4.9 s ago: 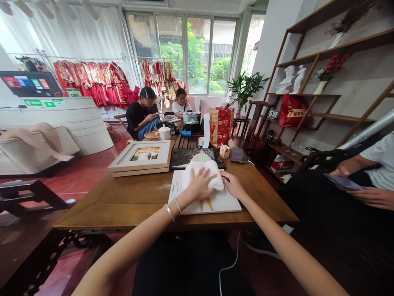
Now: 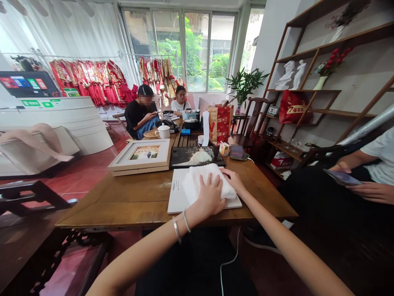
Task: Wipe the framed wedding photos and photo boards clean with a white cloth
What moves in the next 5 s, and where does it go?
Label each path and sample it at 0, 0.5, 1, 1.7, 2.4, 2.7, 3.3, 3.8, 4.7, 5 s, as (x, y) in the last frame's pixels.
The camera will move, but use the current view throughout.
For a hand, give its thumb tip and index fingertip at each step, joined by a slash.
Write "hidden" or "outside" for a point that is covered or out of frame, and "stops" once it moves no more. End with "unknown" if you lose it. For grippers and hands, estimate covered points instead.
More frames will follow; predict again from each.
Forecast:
white cloth: (207, 183) (212, 196) (204, 172) (207, 188) (203, 194) (197, 191) (186, 177) (177, 201) (171, 187) (175, 203)
left hand: (226, 200)/(224, 182) (227, 215)/(228, 194) (216, 183)/(220, 171) (220, 207)/(224, 188) (211, 215)/(220, 195) (206, 210)/(216, 190) (194, 190)/(201, 176) (183, 220)/(197, 197) (178, 200)/(186, 183) (183, 222)/(194, 198)

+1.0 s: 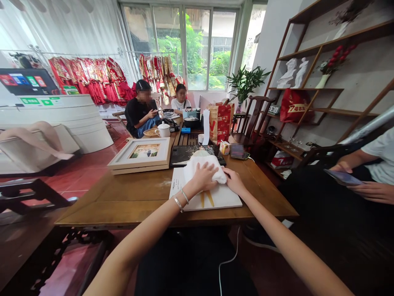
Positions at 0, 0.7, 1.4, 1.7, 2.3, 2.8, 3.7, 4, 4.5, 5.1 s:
white cloth: (204, 171) (206, 187) (202, 193) (197, 190) (186, 176) (177, 200) (171, 186) (174, 202) (193, 174) (207, 188)
left hand: (215, 182)/(219, 170) (220, 206)/(224, 187) (211, 214)/(220, 194) (206, 209)/(216, 189) (193, 189)/(201, 175) (183, 219)/(197, 196) (178, 199)/(186, 182) (182, 221)/(194, 197) (209, 182)/(207, 170) (221, 207)/(224, 188)

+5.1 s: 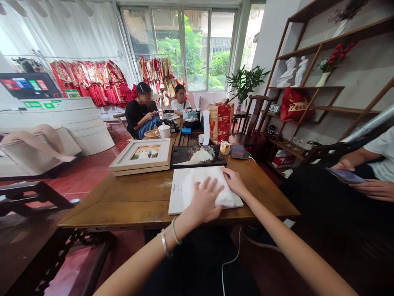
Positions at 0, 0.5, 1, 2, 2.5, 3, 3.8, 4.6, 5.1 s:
white cloth: (207, 188) (202, 185) (189, 192) (129, 198) stops
white photo board with couple portrait and yellow stand: (206, 188) (206, 188) (206, 188) (205, 189) (206, 182) (203, 175) (252, 170) (269, 192) (277, 196)
left hand: (222, 207)/(225, 188) (213, 201)/(219, 183) (193, 211)/(208, 191) (181, 198)/(177, 188) (174, 186)/(178, 183) (194, 172)/(177, 160) (194, 173)/(194, 168) (178, 157)/(181, 158) (185, 155)/(186, 157)
right hand: (224, 175)/(216, 171) (224, 174)/(216, 171) (224, 175)/(217, 171) (225, 175)/(220, 170) (226, 174)/(222, 170) (220, 178)/(219, 167) (251, 184)/(254, 175) (277, 204)/(281, 192) (285, 209)/(291, 197)

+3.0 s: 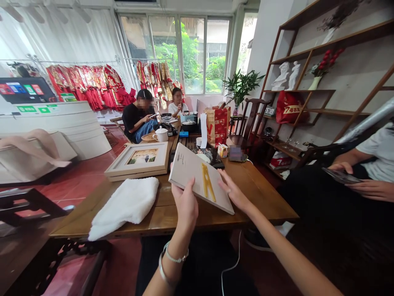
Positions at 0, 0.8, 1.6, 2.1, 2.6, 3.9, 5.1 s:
white photo board with couple portrait and yellow stand: (201, 178) (249, 173) (267, 195) (275, 198) (274, 198) (210, 173) (198, 161)
dark photo board with bride in white gown: (201, 157) (201, 157) (194, 158) (194, 157) hidden (194, 199) (197, 198)
left hand: (192, 175)/(174, 164) (192, 176)/(192, 172) (176, 160)/(179, 161) (183, 159)/(184, 161) unknown
right hand: (218, 182)/(217, 169) (249, 187)/(252, 178) (275, 207)/(279, 194) (283, 211)/(289, 199) (285, 211)/(289, 198) (222, 179)/(219, 168) (197, 164)/(199, 159)

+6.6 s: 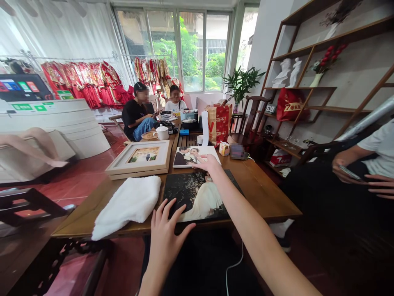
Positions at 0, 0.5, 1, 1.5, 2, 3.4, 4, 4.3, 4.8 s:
white cloth: (128, 203) (128, 203) (128, 203) (128, 203) (140, 192) (187, 208) (187, 170) (188, 185) (191, 188)
dark photo board with bride in white gown: (203, 196) (206, 189) (207, 188) stops
left hand: (190, 221)/(185, 205) (192, 213)/(187, 199) (193, 211)/(188, 199) (178, 215)/(178, 196) (126, 206)/(123, 200) (189, 231)/(206, 202) (196, 180)/(201, 166) (194, 203)/(204, 182) (201, 202)/(207, 182)
right hand: (199, 157)/(197, 153) (218, 151)/(215, 148) (232, 170)/(233, 165) (227, 176)/(224, 171) (226, 177)/(222, 172) stops

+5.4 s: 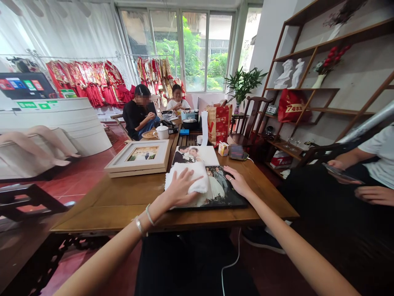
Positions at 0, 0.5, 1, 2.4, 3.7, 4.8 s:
white cloth: (187, 178) (187, 196) (204, 173) (202, 205) (182, 206) (204, 196)
left hand: (196, 193)/(203, 177) (200, 213)/(206, 190) (219, 186)/(219, 172) (217, 231)/(221, 200) (188, 232)/(203, 205) (219, 214)/(221, 192)

